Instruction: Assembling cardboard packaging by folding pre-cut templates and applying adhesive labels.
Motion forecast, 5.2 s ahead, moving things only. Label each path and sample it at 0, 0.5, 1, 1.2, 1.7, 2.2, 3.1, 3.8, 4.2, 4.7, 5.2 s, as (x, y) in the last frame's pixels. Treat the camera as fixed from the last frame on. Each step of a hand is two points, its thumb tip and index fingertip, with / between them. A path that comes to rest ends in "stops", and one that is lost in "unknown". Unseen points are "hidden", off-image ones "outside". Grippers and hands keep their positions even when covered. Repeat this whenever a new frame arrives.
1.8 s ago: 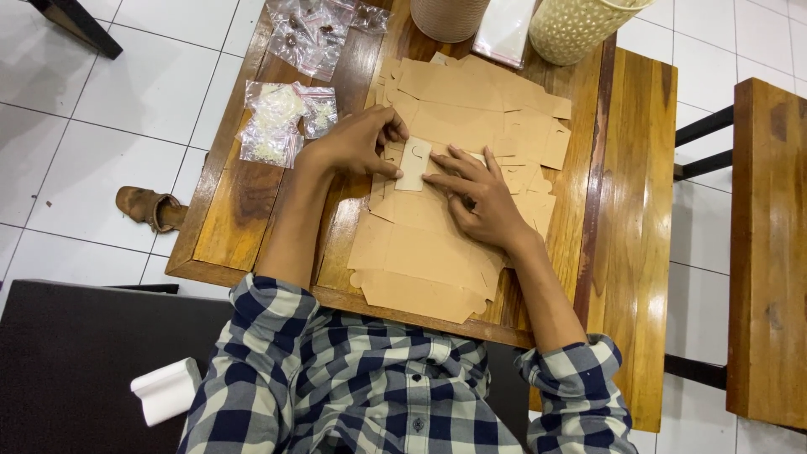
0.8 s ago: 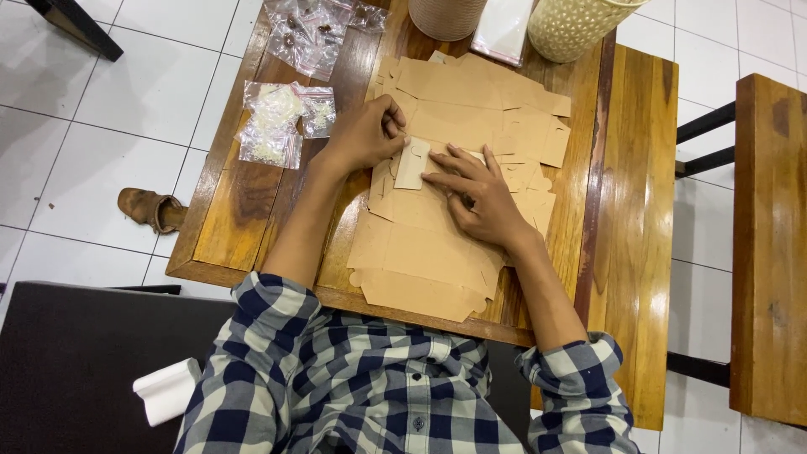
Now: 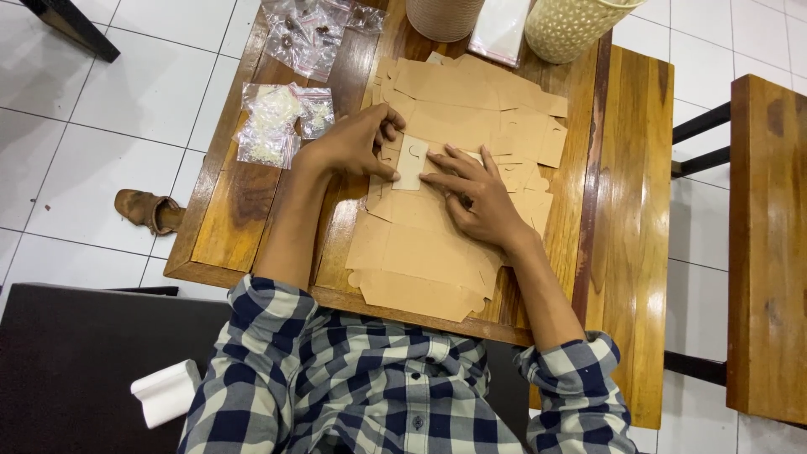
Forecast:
pre-cut cardboard box template: (432, 212) (433, 211) (433, 212) (433, 212) (434, 211) (438, 170) (509, 182) (457, 202) (440, 203) stops
left hand: (393, 181)/(399, 129) (395, 168)/(398, 128) (396, 150)/(399, 127) (395, 149)/(399, 127) (393, 196)/(402, 134) (422, 136)/(428, 80) (448, 269)/(461, 266) (444, 237)/(458, 171) (465, 237)/(466, 170) (474, 193)/(466, 155) (468, 202)/(465, 155)
right hand: (450, 194)/(423, 180) (449, 195)/(422, 180) (449, 195)/(422, 179) (450, 194)/(423, 180) (476, 184)/(454, 150) (491, 173)/(510, 147) (630, 133)/(575, 135) (507, 195)/(509, 185) (480, 224)/(474, 213) (482, 197)/(490, 155) (471, 218)/(486, 149)

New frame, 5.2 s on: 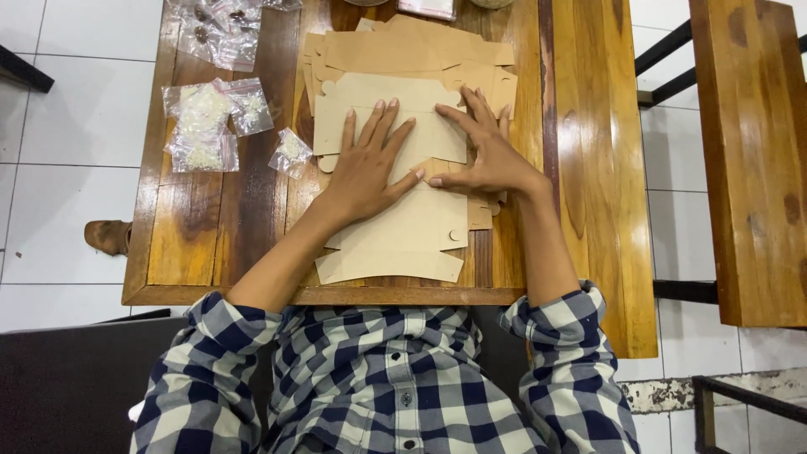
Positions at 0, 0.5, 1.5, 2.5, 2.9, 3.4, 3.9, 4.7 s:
right hand: (432, 188)/(436, 112) (430, 169)/(436, 112) (432, 186)/(435, 111) (434, 188)/(436, 110) (435, 194)/(437, 111) (427, 173)/(435, 109) (427, 168)/(435, 110) (433, 188)/(438, 112)

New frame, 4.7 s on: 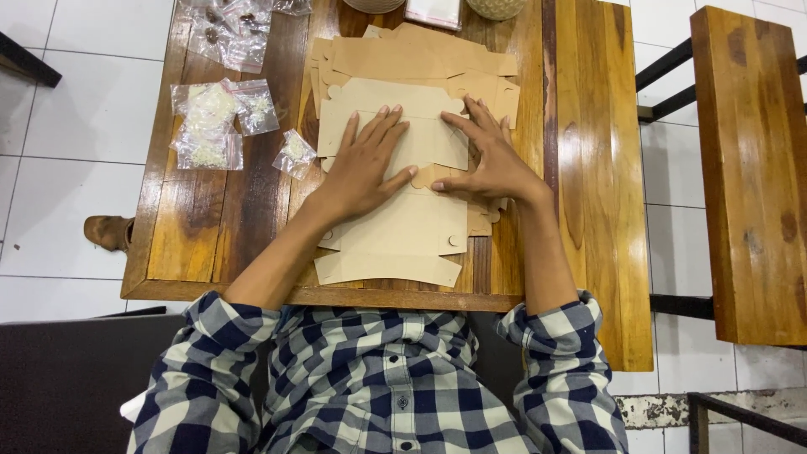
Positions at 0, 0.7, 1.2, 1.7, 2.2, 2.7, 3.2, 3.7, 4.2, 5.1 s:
left hand: (416, 171)/(409, 126) (333, 143)/(316, 137) (327, 167)/(317, 113) (376, 173)/(385, 143) (369, 173)/(370, 147) (362, 164)/(364, 138) (362, 179)/(367, 141) (361, 186)/(366, 146) (362, 169)/(365, 142) (361, 191)/(366, 146)
right hand: (434, 192)/(441, 118) (425, 168)/(395, 133) (427, 172)/(384, 143) (436, 167)/(396, 142) (405, 174)/(378, 161) (406, 177)/(380, 173) (409, 177)/(381, 174) (409, 178)/(381, 173) (410, 178)/(381, 173) (414, 179)/(387, 181)

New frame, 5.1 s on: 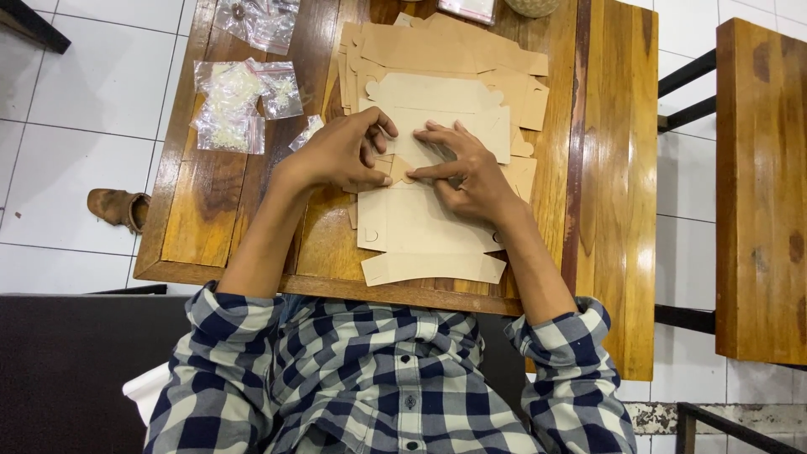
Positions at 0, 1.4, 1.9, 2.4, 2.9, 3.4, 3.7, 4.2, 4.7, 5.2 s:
left hand: (383, 185)/(390, 139) (383, 181)/(392, 141) (386, 174)/(390, 139) (389, 162)/(390, 139) (384, 180)/(393, 143) (386, 174)/(393, 139) (387, 165)/(391, 138) (388, 167)/(390, 138) (384, 175)/(392, 141) (384, 182)/(393, 142)

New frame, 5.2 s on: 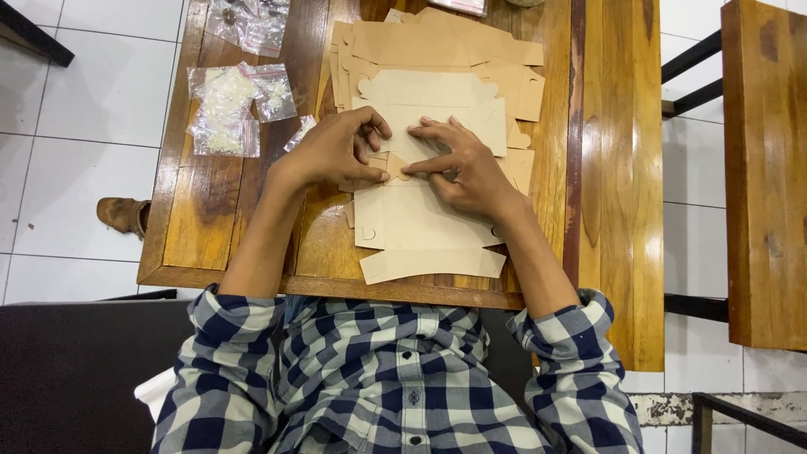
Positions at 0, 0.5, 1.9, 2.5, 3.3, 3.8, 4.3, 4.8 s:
pre-cut cardboard box template: (427, 177) (427, 177) (427, 178) (427, 177) (428, 178) (431, 177) (428, 169) (445, 134)
left hand: (379, 180)/(387, 139) (383, 166)/(384, 135) (384, 167)/(385, 134) (380, 172)/(386, 136) (380, 172)/(388, 138) (385, 162)/(386, 138) (366, 162)/(378, 142) (391, 137)/(390, 107)
right hand: (432, 173)/(404, 172) (432, 172)/(404, 172) (431, 172)/(405, 171) (428, 172)/(404, 171) (443, 158)/(408, 143) (488, 167)/(460, 149) (491, 160)/(481, 144) (522, 127)/(519, 120)

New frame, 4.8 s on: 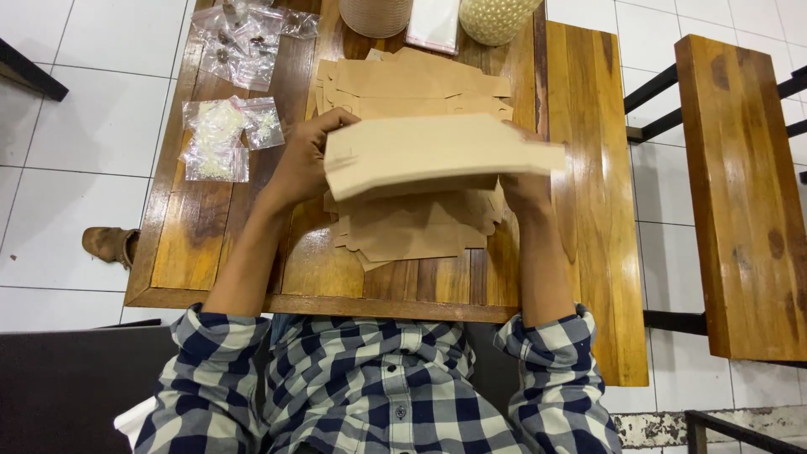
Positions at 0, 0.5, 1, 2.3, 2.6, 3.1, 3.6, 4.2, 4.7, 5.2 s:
pre-cut cardboard box template: (422, 158) (405, 155) (399, 151) stops
left hand: (372, 161)/(370, 134) (355, 154)/(353, 137) (398, 191)/(404, 151) (411, 193)/(423, 170) (418, 185)/(425, 166) (426, 169)/(423, 156) stops
right hand: (493, 151)/(490, 144) (452, 157)/(456, 161) (450, 159)/(446, 149) (437, 142)/(459, 107) (435, 150)/(455, 105) (431, 166)/(448, 93) (431, 173)/(449, 98) (431, 163)/(449, 96) (435, 146)/(448, 96) (425, 163)/(449, 96)

